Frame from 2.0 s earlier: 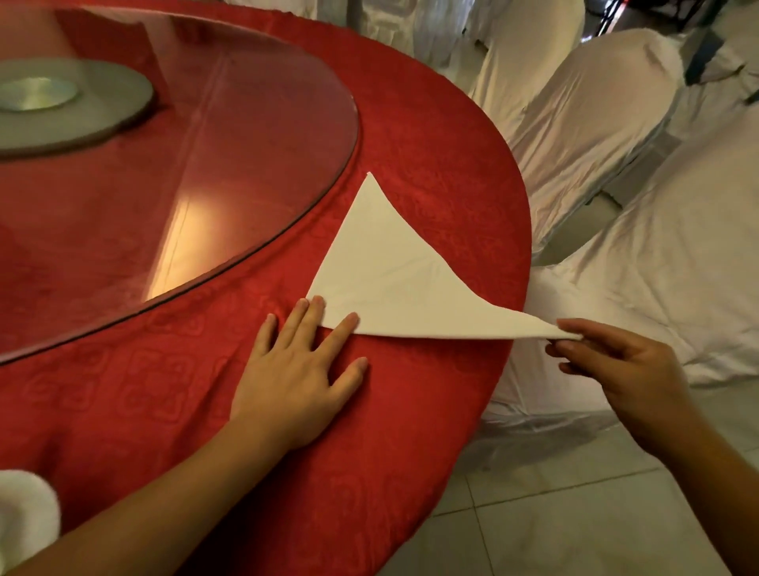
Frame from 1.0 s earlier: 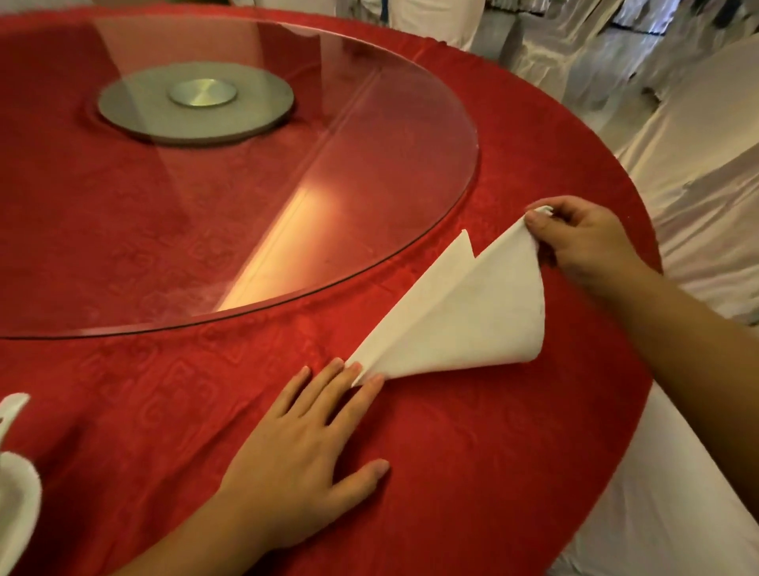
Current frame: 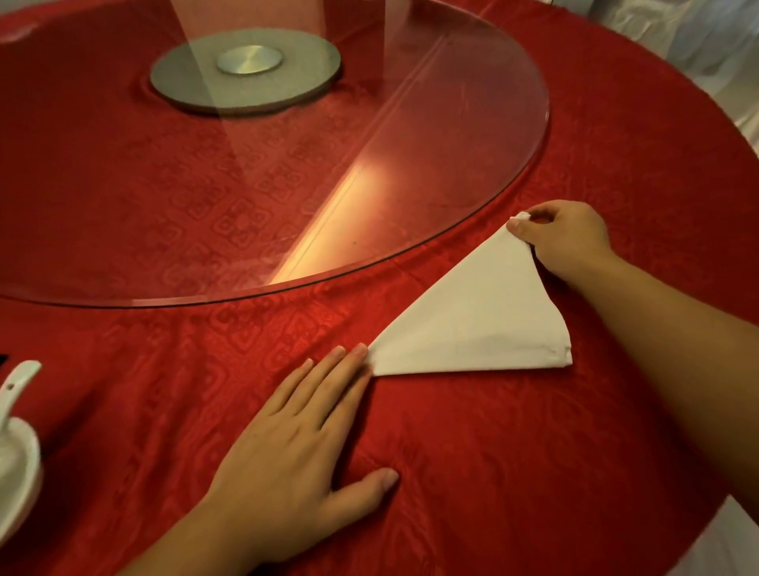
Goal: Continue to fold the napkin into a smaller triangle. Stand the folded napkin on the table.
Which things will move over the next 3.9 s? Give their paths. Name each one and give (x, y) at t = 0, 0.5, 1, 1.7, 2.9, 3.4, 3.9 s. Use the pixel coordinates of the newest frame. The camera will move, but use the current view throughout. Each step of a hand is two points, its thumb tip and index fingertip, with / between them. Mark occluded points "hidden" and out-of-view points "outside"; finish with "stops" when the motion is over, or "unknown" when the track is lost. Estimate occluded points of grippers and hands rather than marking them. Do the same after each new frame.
white cloth napkin: (489, 315) (483, 318) (485, 318) (466, 325) (491, 313) (468, 326) (468, 326)
right hand: (510, 215)/(517, 216) (542, 201)/(532, 209) (317, 393)/(362, 325) (462, 378)/(525, 325) (370, 396)/(367, 322) (464, 268)/(478, 225) (473, 245)/(487, 209)

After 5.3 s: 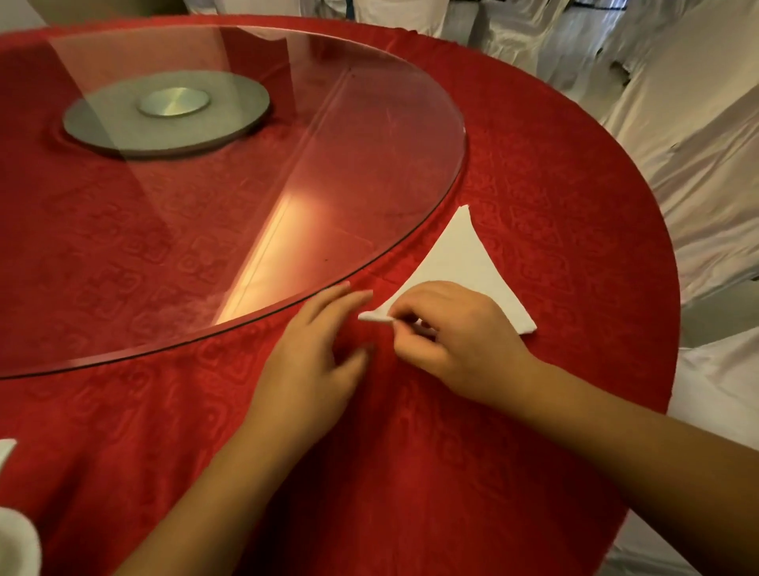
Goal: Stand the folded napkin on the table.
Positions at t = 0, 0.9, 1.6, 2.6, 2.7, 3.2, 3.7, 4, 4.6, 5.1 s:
white cloth napkin: (457, 276) (468, 266) (478, 271) (479, 272) (480, 273) (484, 261) (488, 263) (473, 258) (465, 259) (469, 283)
left hand: (367, 348)/(377, 289) (461, 216)/(452, 233) (460, 212)/(443, 228) (498, 257)/(479, 227) (499, 261)/(476, 226) (503, 266)/(471, 227) (494, 263)/(468, 225) (484, 321)/(461, 280) (494, 325)/(465, 282) (493, 327)/(470, 279)
right hand: (398, 322)/(396, 319) (509, 311)/(505, 285) (523, 309)/(508, 296) (515, 326)/(507, 305) (514, 328)/(507, 306) (462, 347)/(485, 288) (476, 360)/(494, 291) (512, 317)/(504, 265) (432, 269)/(424, 233) (431, 232)/(446, 203)

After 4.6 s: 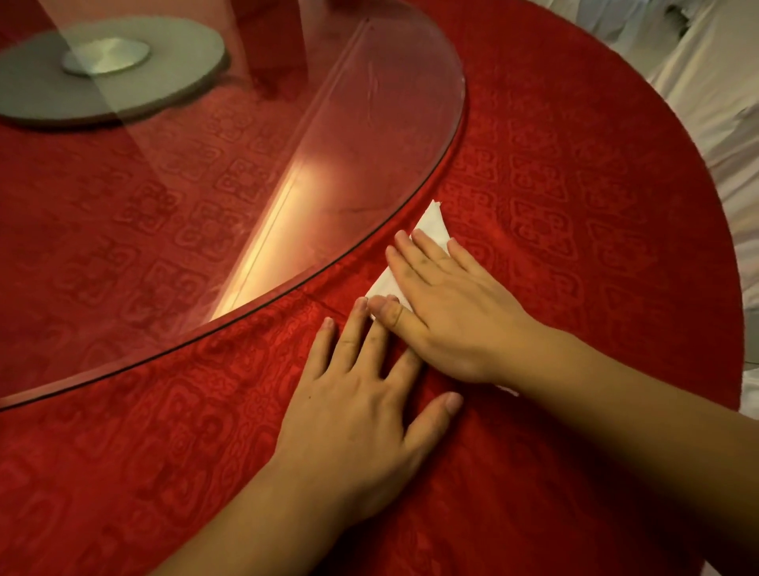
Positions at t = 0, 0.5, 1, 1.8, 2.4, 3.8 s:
white cloth napkin: (429, 285) (438, 314) (438, 302) (442, 337) (364, 330) outside
left hand: (457, 396)/(431, 315) (456, 398)/(436, 313) (408, 315)/(377, 250) (405, 329)/(418, 312) (359, 403)/(383, 327) outside
right hand: (378, 300)/(385, 239) (394, 238)/(424, 194) (492, 320)/(503, 318) (495, 371)/(475, 370) (456, 298)/(432, 307) outside

